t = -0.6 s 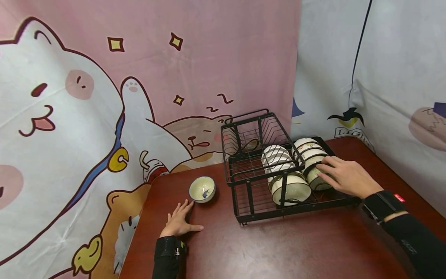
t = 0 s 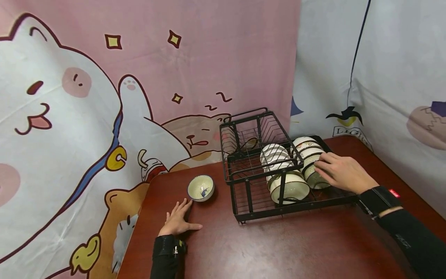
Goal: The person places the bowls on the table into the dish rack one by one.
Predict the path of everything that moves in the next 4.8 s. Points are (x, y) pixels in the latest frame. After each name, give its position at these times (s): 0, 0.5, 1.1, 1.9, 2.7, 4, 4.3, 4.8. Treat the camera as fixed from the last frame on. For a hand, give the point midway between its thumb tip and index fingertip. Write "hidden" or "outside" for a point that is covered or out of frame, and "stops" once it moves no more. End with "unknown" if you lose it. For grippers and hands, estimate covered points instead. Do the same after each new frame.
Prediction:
cream bowl with blue rim and blue motif: (201, 188) (201, 188) (201, 189) (170, 148) (233, 132) (285, 121) (312, 121) (327, 144)
left hand: (194, 215) (185, 203) (188, 192) (156, 152) (217, 131) (219, 143) (205, 171) (196, 202)
right hand: (317, 169) (318, 170) (321, 158) (343, 93) (244, 115) (285, 109) (312, 106) (333, 129)

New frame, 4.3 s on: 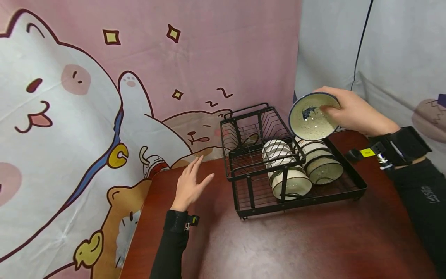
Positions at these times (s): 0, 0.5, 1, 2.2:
cream bowl with blue rim and blue motif: (314, 116) (329, 139) (329, 171) (329, 178)
left hand: (206, 167) (197, 199) (197, 201) unknown
right hand: (314, 101) (335, 125) (338, 164) (327, 173)

